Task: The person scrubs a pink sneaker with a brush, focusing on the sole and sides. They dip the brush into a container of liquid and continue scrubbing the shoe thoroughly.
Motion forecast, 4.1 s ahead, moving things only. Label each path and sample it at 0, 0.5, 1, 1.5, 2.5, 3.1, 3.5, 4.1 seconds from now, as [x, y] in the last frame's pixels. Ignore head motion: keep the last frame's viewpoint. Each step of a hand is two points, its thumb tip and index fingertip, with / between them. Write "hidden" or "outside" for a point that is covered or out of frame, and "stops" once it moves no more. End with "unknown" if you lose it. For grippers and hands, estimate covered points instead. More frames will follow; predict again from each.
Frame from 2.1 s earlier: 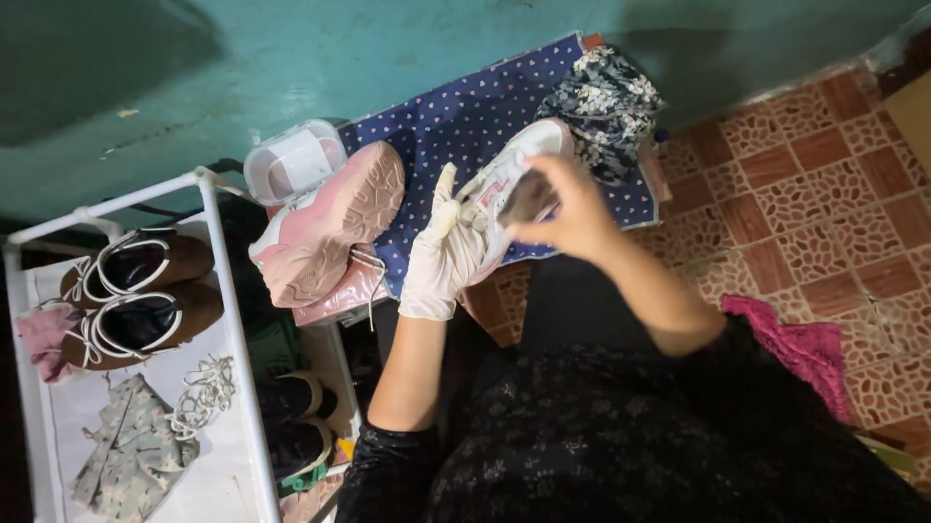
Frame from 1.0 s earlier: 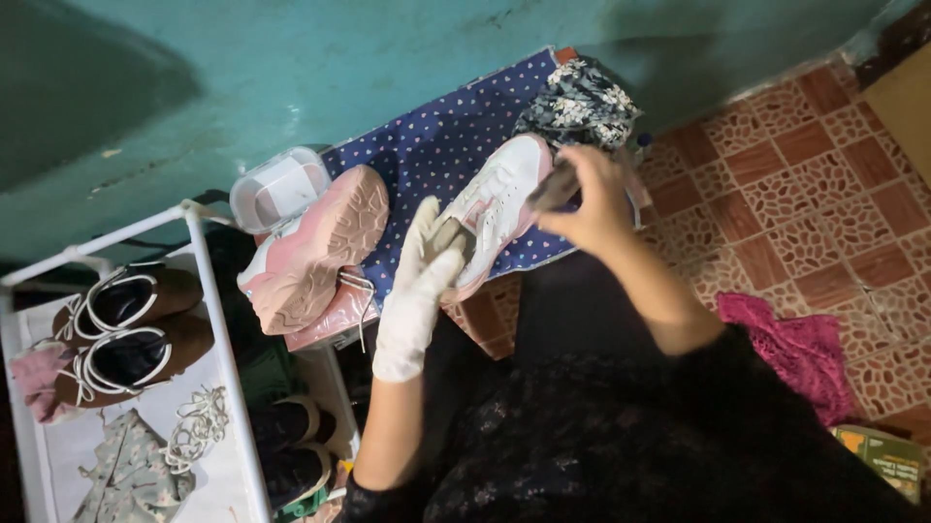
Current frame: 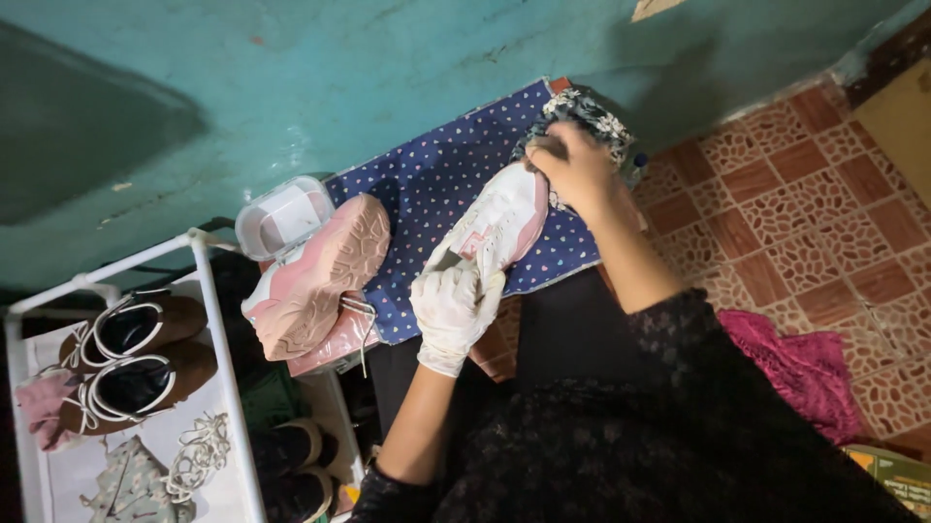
wooden scrub brush: [547, 151] [534, 155] [534, 155] [547, 153] [508, 172] [516, 173] [540, 159] [546, 171]
right hand: [527, 156]/[548, 134] [516, 164]/[528, 146] [544, 171]/[541, 133] [556, 158]/[555, 128] [513, 191]/[494, 161] [532, 187]/[518, 165] [558, 173]/[550, 146] [552, 191]/[549, 159]

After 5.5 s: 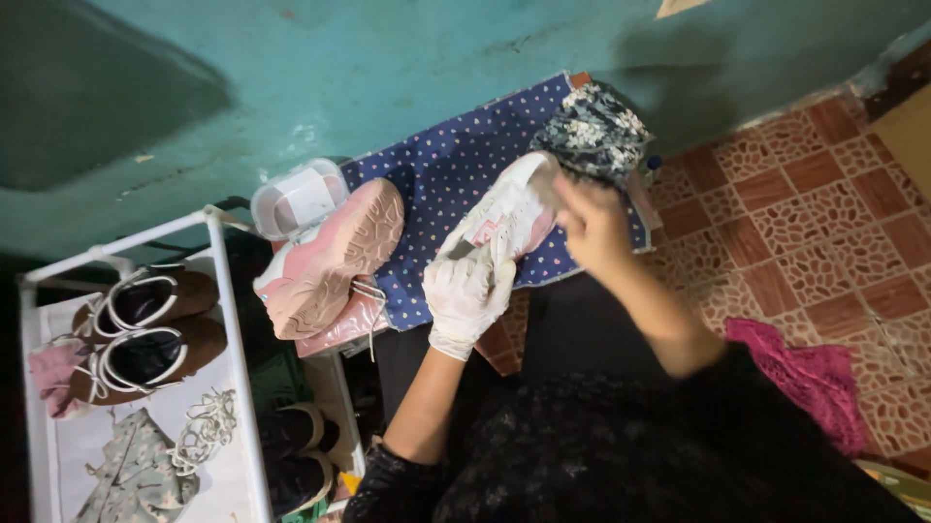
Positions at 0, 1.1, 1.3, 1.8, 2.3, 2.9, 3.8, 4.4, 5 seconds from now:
pink and white sneaker: [502, 222] [497, 221] [494, 221] [492, 218] [495, 217] [497, 218] [499, 222] [474, 226] [463, 226]
wooden scrub brush: [551, 189] [535, 214] [540, 204] [524, 223] [548, 188] [562, 185] [556, 201] [508, 238] [517, 206]
left hand: [510, 260]/[488, 269] [508, 259]/[492, 252] [506, 259]/[489, 259] [504, 259]/[483, 256] [508, 256]/[486, 257] [506, 256]/[490, 248] [501, 261]/[482, 265] [447, 238]/[445, 264] [429, 233]/[432, 265]
right hand: [557, 211]/[552, 183] [516, 213]/[525, 194] [522, 199]/[526, 181] [496, 255]/[501, 228] [537, 188]/[544, 172] [555, 185]/[565, 172] [539, 195]/[545, 190] [488, 243]/[508, 213] [496, 214]/[516, 190]

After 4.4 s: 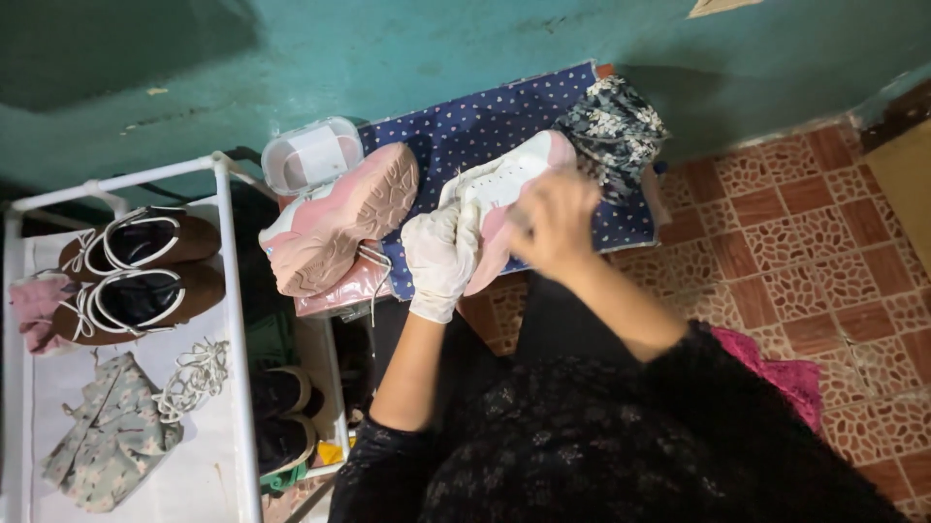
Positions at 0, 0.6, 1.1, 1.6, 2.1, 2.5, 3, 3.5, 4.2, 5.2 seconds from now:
pink and white sneaker: [499, 196] [488, 195] [499, 196] [495, 196] [499, 196] [495, 196] [492, 192] [504, 198] [500, 194] [465, 203]
wooden scrub brush: [527, 215] [539, 183] [511, 242] [543, 192] [520, 223] [550, 203] [549, 204] [604, 183] [611, 192] [397, 104]
left hand: [471, 205]/[464, 232] [454, 198]/[451, 232] [461, 204]/[451, 242] [460, 202]/[450, 242] [466, 203]/[457, 244] [461, 201]/[451, 238] [497, 294]/[442, 189] [506, 271]/[453, 193] [491, 267]/[434, 190] [492, 273]/[463, 206]
right hand: [506, 218]/[529, 190] [518, 189]/[540, 167] [485, 264]/[499, 237] [517, 194]/[541, 175] [496, 237]/[514, 218] [519, 213]/[537, 194] [520, 221]/[544, 195] [651, 155]/[632, 167] [665, 169]/[629, 173] [390, 126]/[407, 68]

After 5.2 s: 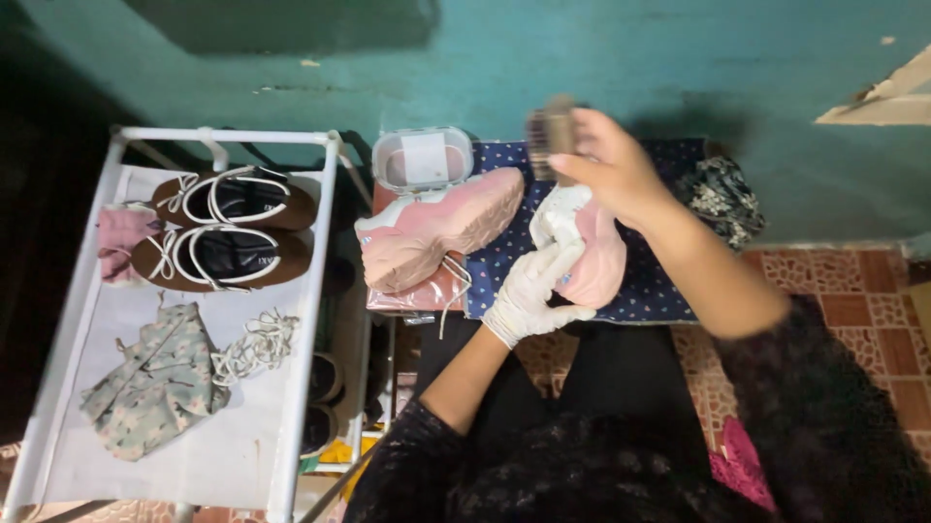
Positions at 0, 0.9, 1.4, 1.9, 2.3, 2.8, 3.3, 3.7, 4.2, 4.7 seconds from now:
pink and white sneaker: [585, 244] [589, 187] [592, 188] [594, 188] [594, 187] [584, 214] [585, 216] [586, 221] [587, 224] [600, 227]
wooden scrub brush: [551, 139] [421, 156] [422, 157] [422, 156] [422, 153] [419, 115] [410, 116] [412, 104] [415, 104] [460, 119]
left hand: [596, 318]/[584, 247] [607, 314]/[575, 286] [607, 310]/[576, 285] [603, 313]/[571, 290] [601, 310]/[569, 289] [601, 310]/[590, 250] [601, 308]/[585, 249] [602, 309]/[587, 247] stops
right hand: [543, 159]/[568, 108] [437, 162]/[421, 150] [441, 162]/[428, 151] [442, 161]/[428, 149] [440, 160]/[424, 143] [434, 129]/[438, 118] [423, 128]/[435, 110] [425, 122]/[443, 110] [427, 117]/[444, 102] [470, 137]/[482, 114]

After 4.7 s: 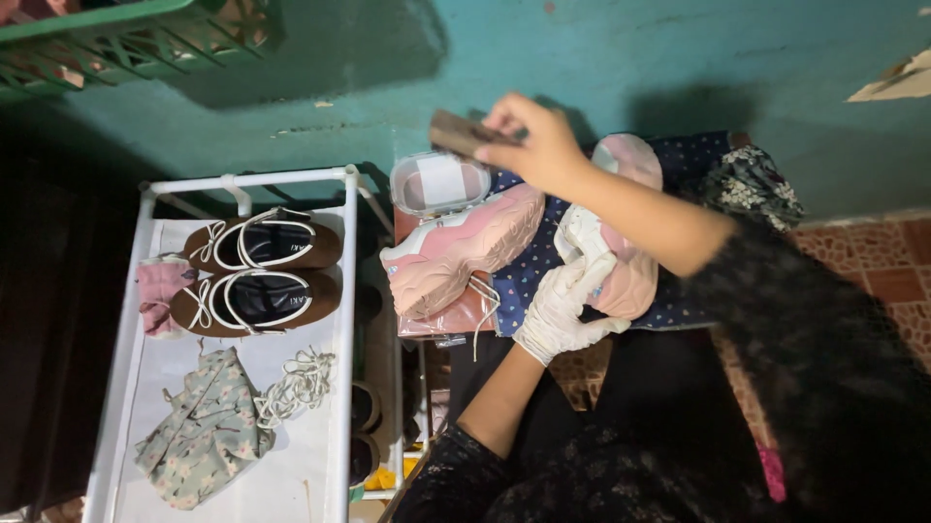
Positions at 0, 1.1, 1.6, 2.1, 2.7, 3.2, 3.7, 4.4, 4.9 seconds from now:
pink and white sneaker: [614, 240] [614, 218] [623, 214] [614, 216] [615, 217] [621, 216] [614, 215] stops
wooden scrub brush: [468, 138] [670, 281] [663, 270] [655, 257] [642, 264] [646, 257] [638, 265] [641, 254] [643, 267]
left hand: [626, 321]/[609, 260] [606, 237]/[574, 208] [637, 325]/[641, 217] [638, 327]/[619, 227] [634, 328]/[623, 223] [645, 273]/[636, 222] [634, 325]/[620, 226] [634, 329]/[622, 223] [639, 314]/[627, 226]
right hand: [479, 155]/[491, 132] [676, 288]/[673, 266] [672, 276]/[677, 248] [664, 268]/[676, 235] [644, 278]/[655, 242] [654, 270]/[668, 230] [644, 277]/[653, 240] [639, 272]/[653, 232] [647, 287]/[660, 239]

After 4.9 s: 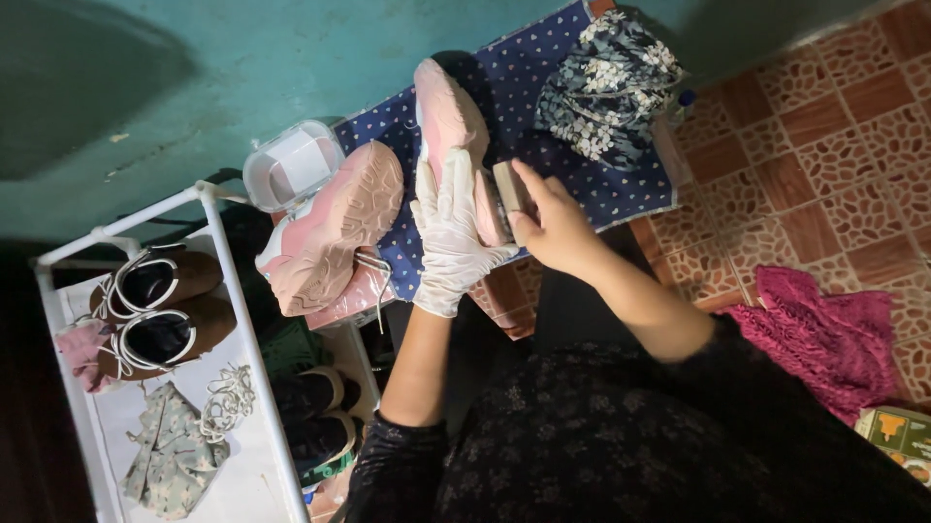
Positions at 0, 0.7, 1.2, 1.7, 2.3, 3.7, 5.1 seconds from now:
wooden scrub brush: [506, 198] [518, 201] [526, 208] [513, 213] [545, 153] [495, 199] [500, 183]
left hand: [523, 244]/[475, 160] [518, 268]/[467, 158] [504, 260]/[465, 159] [495, 255]/[468, 156] [490, 231]/[463, 155] [516, 244]/[455, 162] [474, 214]/[467, 156]
right hand: [515, 218]/[516, 161] [523, 217]/[529, 166] [527, 229]/[540, 176] [521, 241]/[523, 181] [550, 174]/[561, 119] [510, 226]/[503, 166] [511, 203]/[509, 149]

